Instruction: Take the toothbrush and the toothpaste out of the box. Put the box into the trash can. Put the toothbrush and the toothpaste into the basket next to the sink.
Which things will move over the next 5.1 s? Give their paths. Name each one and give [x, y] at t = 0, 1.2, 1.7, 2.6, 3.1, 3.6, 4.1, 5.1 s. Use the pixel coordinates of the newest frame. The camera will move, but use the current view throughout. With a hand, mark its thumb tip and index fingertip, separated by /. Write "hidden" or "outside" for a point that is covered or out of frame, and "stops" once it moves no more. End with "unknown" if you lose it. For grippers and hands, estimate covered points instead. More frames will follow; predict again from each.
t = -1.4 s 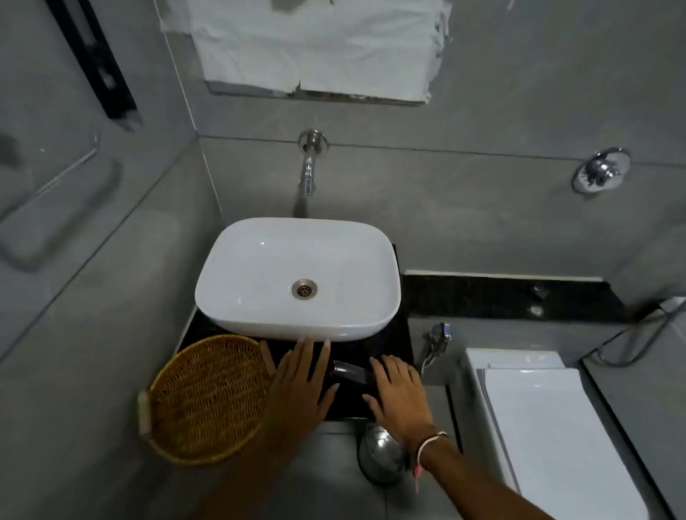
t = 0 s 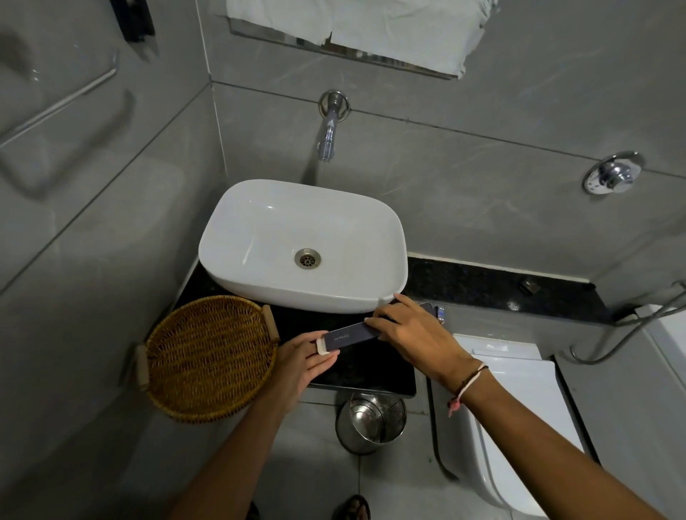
slim dark cardboard box: [352, 336] [364, 330] [373, 327] [442, 395] [426, 417] [381, 395] hidden hidden
white toothbrush: hidden [326, 355] [326, 355] [374, 351] [416, 335] [411, 327] [404, 335] [280, 315]
small red and blue toothpaste tube: hidden [312, 360] [324, 347] [361, 344] [405, 331] [402, 323] [394, 330] [263, 291]
left hand: [318, 350]/[329, 337] [318, 335]/[330, 339] [318, 353]/[323, 346] [360, 345]/[361, 341] [409, 330]/[404, 325] [404, 322]/[397, 317] [398, 330]/[393, 324] [269, 292]/[264, 286]
right hand: [382, 337]/[368, 314] [377, 331]/[369, 306] [390, 332]/[381, 305] [458, 436]/[462, 422] [430, 435]/[432, 433] [391, 433]/[400, 402] [408, 423]/[419, 384] [314, 329]/[324, 335]

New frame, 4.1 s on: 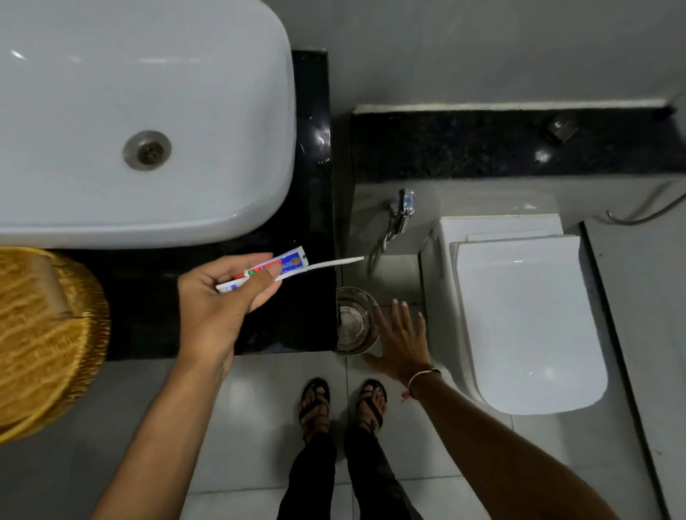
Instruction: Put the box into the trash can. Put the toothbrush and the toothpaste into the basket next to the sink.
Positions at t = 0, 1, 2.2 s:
white toothbrush: [293, 272] outside outside
small red and blue toothpaste tube: [272, 267] outside outside
left hand: [278, 268]/[272, 256] outside outside
right hand: [359, 354]/[377, 302] outside [18, 330]/outside

